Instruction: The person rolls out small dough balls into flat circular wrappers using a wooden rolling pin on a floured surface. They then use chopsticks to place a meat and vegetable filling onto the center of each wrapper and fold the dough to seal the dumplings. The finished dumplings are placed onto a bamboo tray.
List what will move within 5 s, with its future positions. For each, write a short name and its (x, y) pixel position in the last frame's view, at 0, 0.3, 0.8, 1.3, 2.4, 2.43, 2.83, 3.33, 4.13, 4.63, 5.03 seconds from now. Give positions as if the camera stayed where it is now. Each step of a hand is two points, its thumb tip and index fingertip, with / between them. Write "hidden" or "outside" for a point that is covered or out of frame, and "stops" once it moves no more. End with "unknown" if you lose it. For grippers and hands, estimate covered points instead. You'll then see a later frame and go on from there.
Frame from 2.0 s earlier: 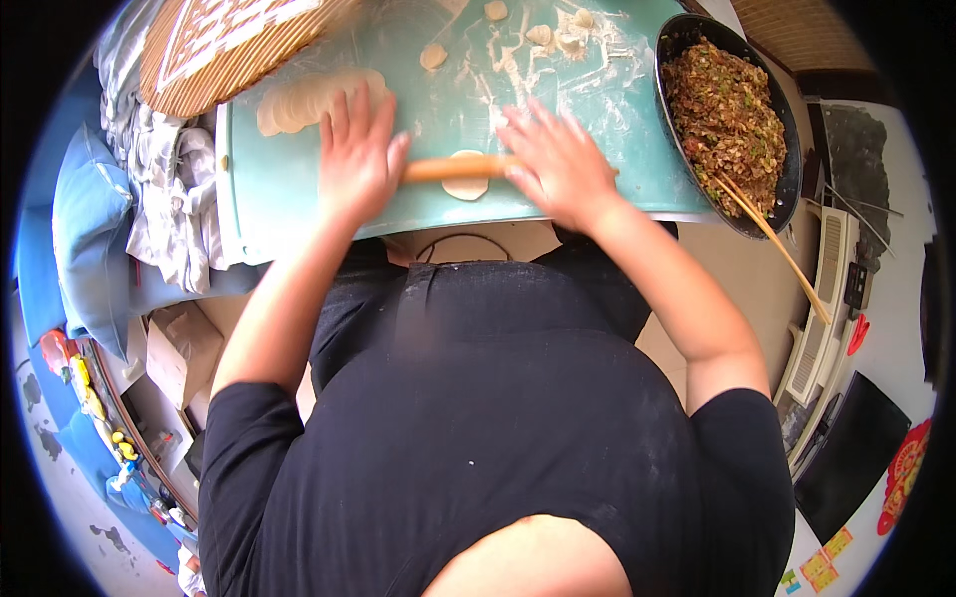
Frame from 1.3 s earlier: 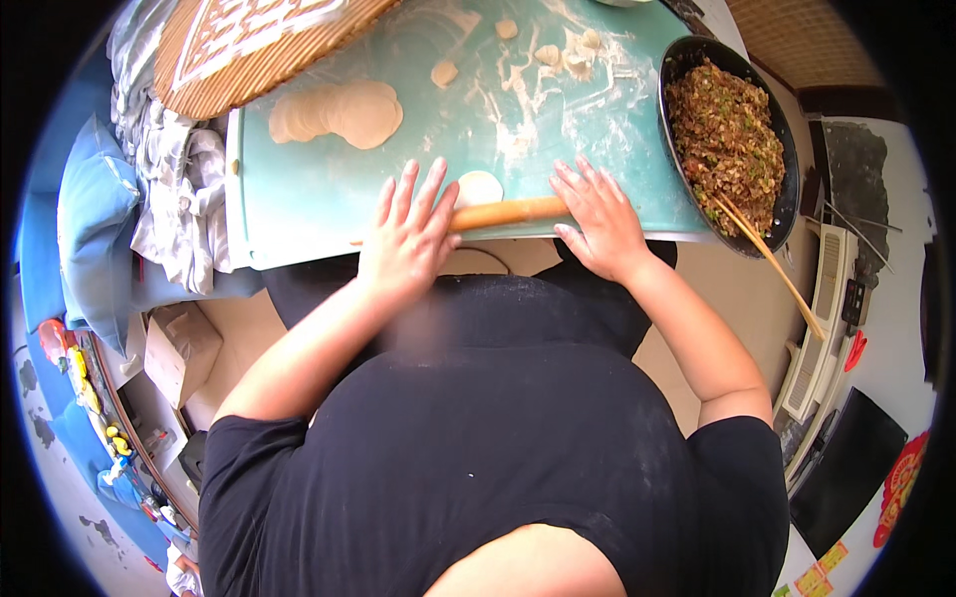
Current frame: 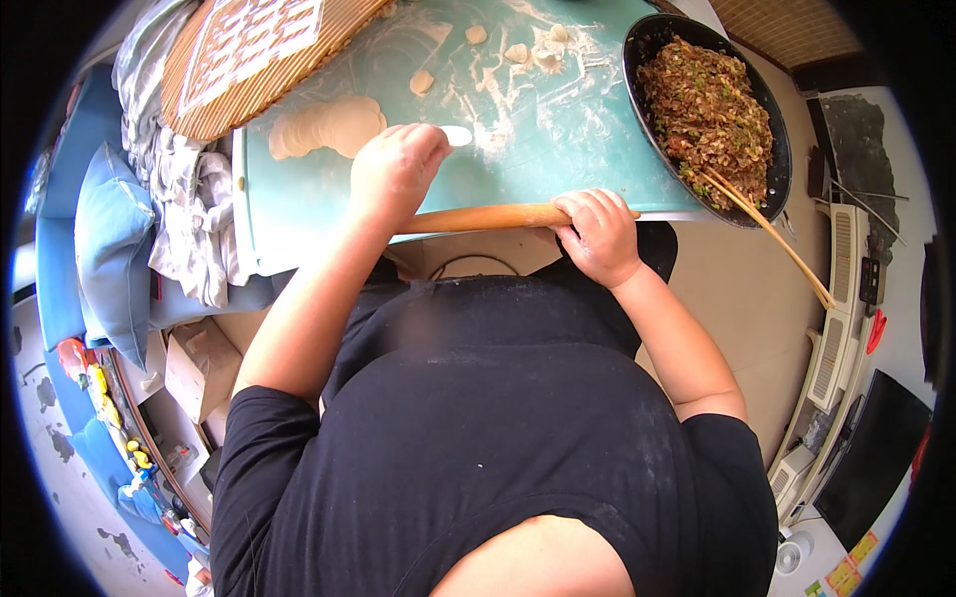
wooden rolling pin: (500, 216) (498, 223) (470, 194) (472, 219) (463, 164) (462, 166) (478, 217) (483, 221) (457, 177) (488, 210) (511, 173)
round dough wrapper: (454, 136) (461, 176) (458, 189) (455, 194) (457, 186) (457, 185) (460, 187) (459, 190) (423, 181) (430, 187) (368, 135)
left hand: (444, 156)/(437, 148) (460, 216)/(454, 161) (408, 168)/(384, 128) (408, 217)/(393, 169) (395, 126)/(370, 93) (397, 135)/(373, 100) (448, 173)/(443, 157) (442, 177)/(426, 169) (420, 158)/(404, 145) (426, 175)/(416, 168) (367, 116)/(366, 93)
right hand: (563, 229)/(560, 203) (556, 230)/(550, 206) (517, 191)/(519, 150) (515, 238)/(509, 192) (514, 155)/(516, 115) (516, 165)/(518, 124) (539, 226)/(525, 205) (543, 233)/(530, 211) (505, 184)/(503, 155) (553, 219)/(543, 201) (586, 195)/(585, 177)

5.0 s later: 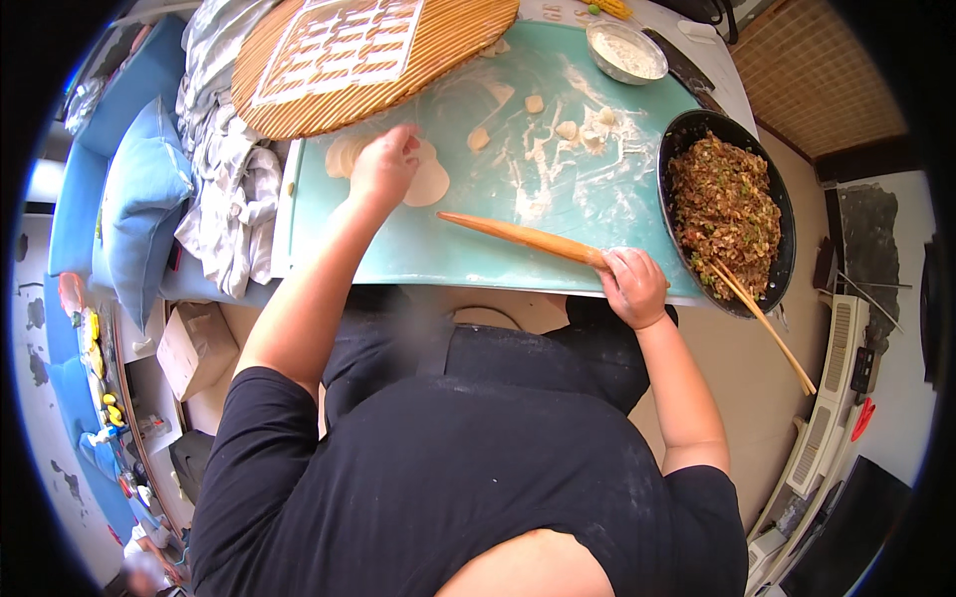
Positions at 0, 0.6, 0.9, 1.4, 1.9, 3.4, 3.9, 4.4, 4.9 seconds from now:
wooden rolling pin: (541, 240) (550, 260) (548, 259) (551, 258) (554, 258) (551, 257) (550, 256) (549, 259) (504, 227)
dough piece / dumpling wrapper: (533, 103) (548, 156) (515, 195) (524, 213) (527, 212) (507, 219) (534, 163) (524, 214) (501, 244)
left hand: (422, 159)/(425, 137) (542, 165)/(548, 150) (498, 202)/(499, 183) (508, 221)/(517, 200) (507, 222)/(514, 203) (499, 213)/(490, 200) (525, 166)/(522, 153) (501, 216)/(511, 201) (444, 202)/(436, 160)
right hand: (603, 270)/(605, 254) (589, 278)/(602, 255) (590, 279)/(602, 255) (588, 276)/(603, 256) (587, 276)/(601, 255) (587, 277)/(602, 254) (586, 276)/(601, 254) (588, 278)/(599, 256) (538, 226)/(550, 191)

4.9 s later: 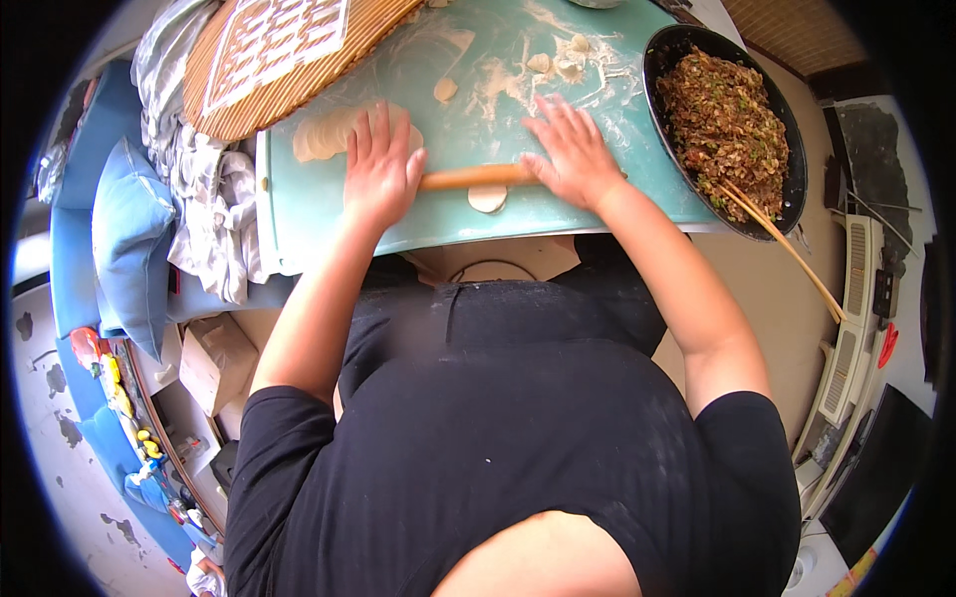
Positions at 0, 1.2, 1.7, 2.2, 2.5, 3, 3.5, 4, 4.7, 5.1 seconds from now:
wooden rolling pin: (490, 176) (500, 172) (500, 197) (502, 214) (502, 187) (508, 217) (511, 199) (518, 181) (518, 218) (529, 243)
left hand: (421, 162)/(404, 122) (435, 155)/(407, 120) (436, 184)/(411, 141) (432, 206)/(412, 162) (439, 176)/(411, 136) (449, 214)/(429, 171) (442, 198)/(422, 159) (449, 162)/(430, 125) (470, 196)/(456, 162) (481, 172)/(473, 163)
right hand: (525, 168)/(531, 130) (543, 162)/(548, 122) (542, 189)/(546, 145) (542, 212)/(539, 167) (550, 175)/(549, 134) (566, 213)/(557, 171) (567, 196)/(556, 155) (582, 189)/(576, 147) (577, 232)/(575, 199) (591, 250)/(585, 234)

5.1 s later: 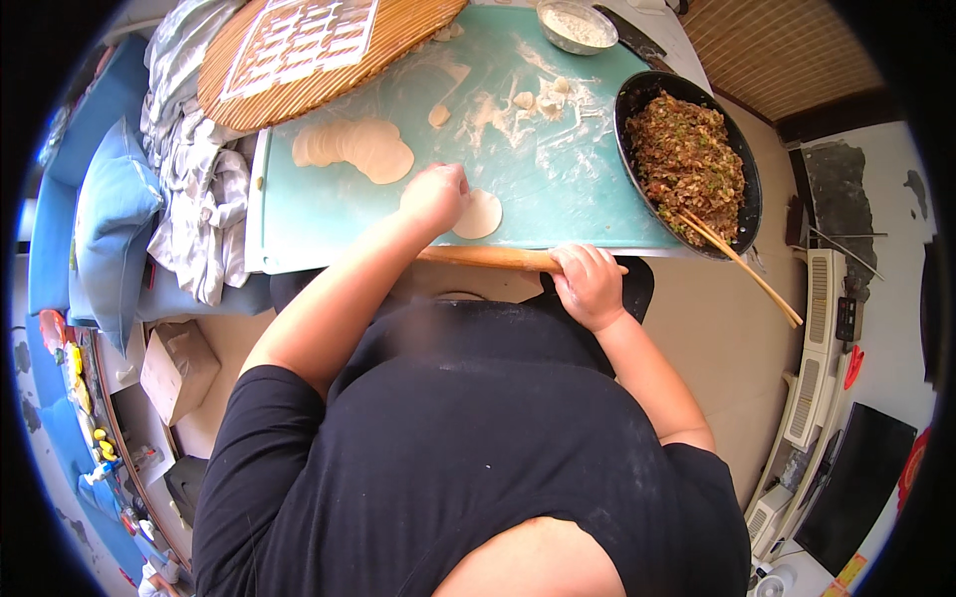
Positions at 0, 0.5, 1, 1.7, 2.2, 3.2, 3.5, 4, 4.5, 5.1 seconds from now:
wooden rolling pin: (505, 258) (534, 185) (542, 193) stops
dough piece / dumpling wrapper: (476, 213) (384, 190) (357, 239) (301, 265) (361, 197) (466, 232) (546, 213) (515, 231) (519, 237) (560, 233)
left hand: (465, 194)/(458, 185) (356, 179)/(373, 163) (332, 237)/(350, 211) (273, 263)/(300, 237) (329, 186)/(360, 175) (457, 217)/(468, 205) (536, 193)/(552, 188) (504, 213)/(523, 209) (510, 217)/(530, 215) (553, 211)/(571, 213)
right hand: (561, 270)/(556, 252) (581, 219)/(589, 202) (689, 252)/(668, 256) (480, 309)/(487, 312) (483, 323)/(482, 327) (728, 301)/(737, 289) (749, 234)/(745, 231) (735, 237)/(732, 232) (752, 244)/(743, 242) (731, 236)/(717, 232)

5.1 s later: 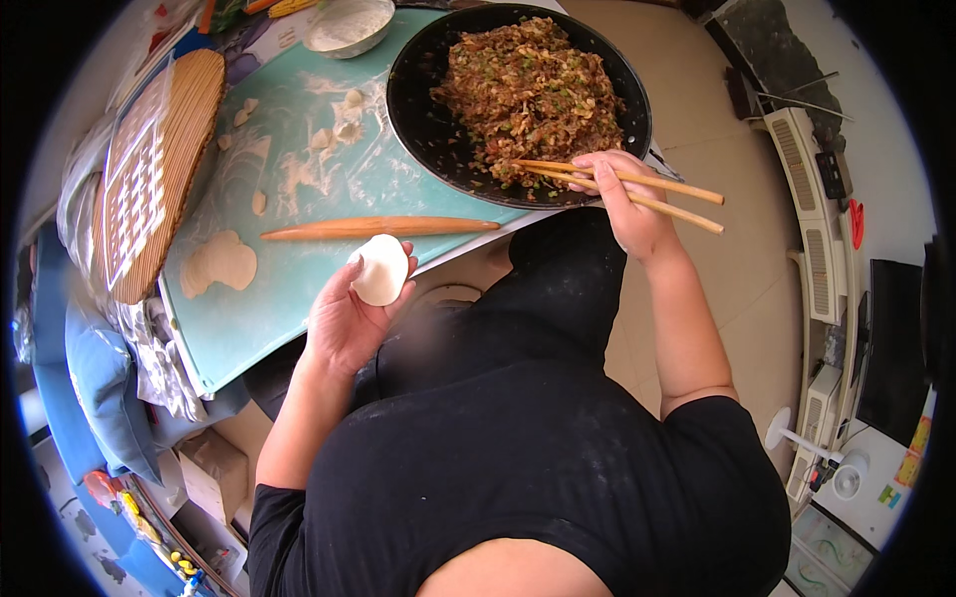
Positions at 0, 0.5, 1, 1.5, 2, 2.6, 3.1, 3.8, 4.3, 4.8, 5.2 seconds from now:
dough piece / dumpling wrapper: (379, 270) (422, 229) (410, 190) (401, 201) (426, 226) (426, 208) (409, 237) (372, 303) (373, 338) (376, 358) (329, 317)
pair of wooden chopsticks: (620, 185) (603, 171) (556, 199) (527, 263) (610, 182) (551, 262) (559, 217) (503, 202) (468, 238) (451, 251) (505, 272)
portion of meat and vegetable filling: (506, 172) (470, 173) (406, 168) (399, 195) (427, 221) (425, 205) (411, 233) (372, 302) (374, 336) (375, 355) (327, 315)
left hand: (357, 256)/(389, 240) (402, 213)/(428, 202) (367, 184)/(407, 165) (351, 195)/(403, 168) (386, 208)/(437, 197) (385, 195)/(434, 181) (360, 217)/(416, 201) (311, 277)/(385, 261) (297, 301)/(392, 293) (298, 324)/(393, 317) (267, 311)/(328, 274)
right hand: (594, 164)/(579, 166) (600, 147)/(571, 152) (556, 176)/(528, 170) (549, 257)/(532, 240) (598, 160)/(583, 158) (560, 249)/(543, 240) (633, 186)/(592, 184) (588, 105)/(548, 134) (552, 120)/(509, 152) (505, 114)/(477, 159) (661, 246)/(572, 218)

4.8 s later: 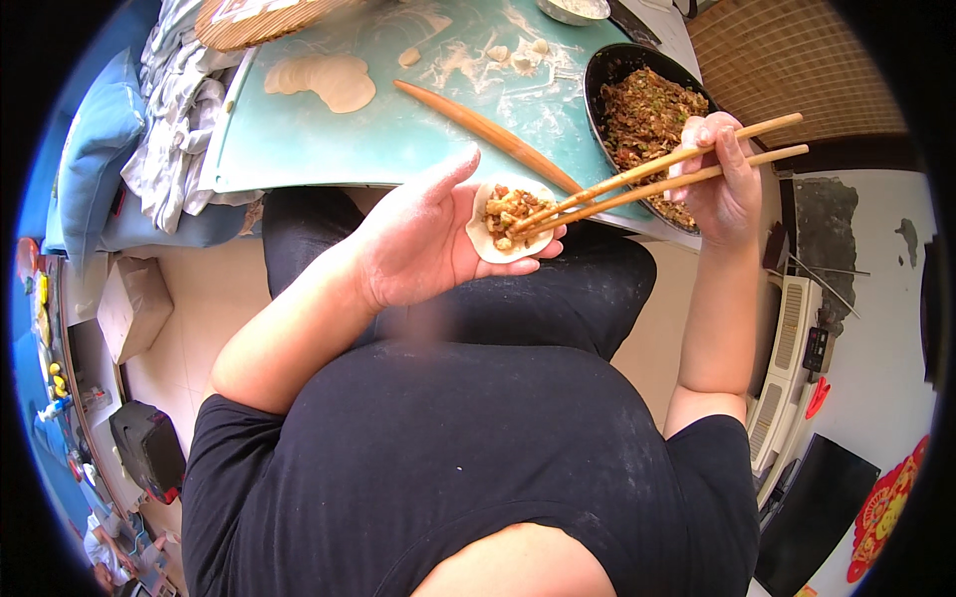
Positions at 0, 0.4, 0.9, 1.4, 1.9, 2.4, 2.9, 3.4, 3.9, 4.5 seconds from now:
dough piece / dumpling wrapper: (512, 219) (488, 160) (492, 147) (518, 145) (488, 160) (489, 167) (480, 176) (503, 165) (505, 171) (514, 190)
pair of wooden chopsticks: (660, 175) (698, 206) (633, 273) (657, 292) (643, 196) (629, 178) (723, 229) (713, 232) stops
portion of meat and vegetable filling: (514, 216) (488, 157) (492, 144) (518, 140) (490, 155) (489, 166) (479, 174) (504, 162) (505, 168) (515, 186)
left hand: (470, 141)/(550, 198) (435, 113)/(517, 129) (437, 108)/(516, 113) (465, 97)/(540, 118) (439, 108)/(518, 129) (449, 112)/(522, 143) (450, 128)/(505, 155) (468, 116)/(533, 144) (468, 117)/(543, 148) (511, 156)/(539, 165)
right hand: (735, 132)/(708, 140) (779, 244)/(737, 205) (643, 322)/(640, 277) (668, 329)/(653, 288) (742, 198)/(697, 191) (720, 175)/(682, 174) (729, 215)/(717, 218) (638, 239)/(637, 250) (539, 217)/(536, 190) (525, 233)/(523, 217)

